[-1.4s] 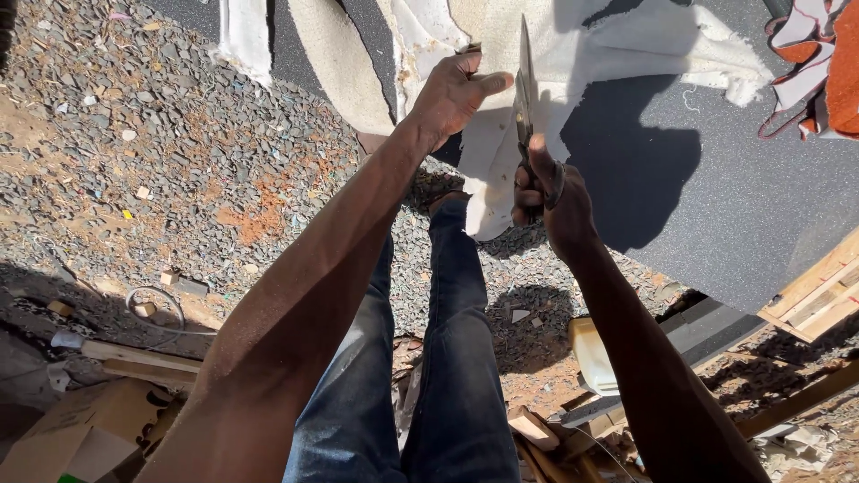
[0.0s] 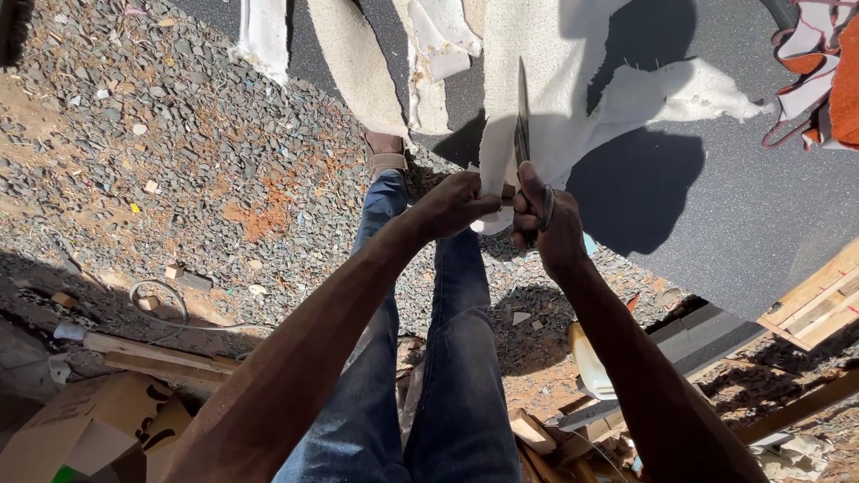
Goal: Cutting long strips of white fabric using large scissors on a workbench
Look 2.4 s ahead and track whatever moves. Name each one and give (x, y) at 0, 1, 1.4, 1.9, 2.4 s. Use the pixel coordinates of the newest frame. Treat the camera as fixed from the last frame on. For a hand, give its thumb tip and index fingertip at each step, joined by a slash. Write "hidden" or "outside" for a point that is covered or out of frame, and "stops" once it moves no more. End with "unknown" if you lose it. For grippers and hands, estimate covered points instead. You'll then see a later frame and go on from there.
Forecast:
large metal scissors: (525, 150) (530, 126) (528, 111) (541, 86) (544, 76)
left hand: (507, 203)/(491, 219) (494, 247)/(472, 242) (498, 249)/(474, 248) (485, 260)/(470, 260) (484, 262)/(470, 265)
right hand: (527, 166)/(513, 214) (545, 156)/(506, 199) (540, 140)/(514, 179) (568, 102)/(515, 156) (562, 88)/(537, 140)

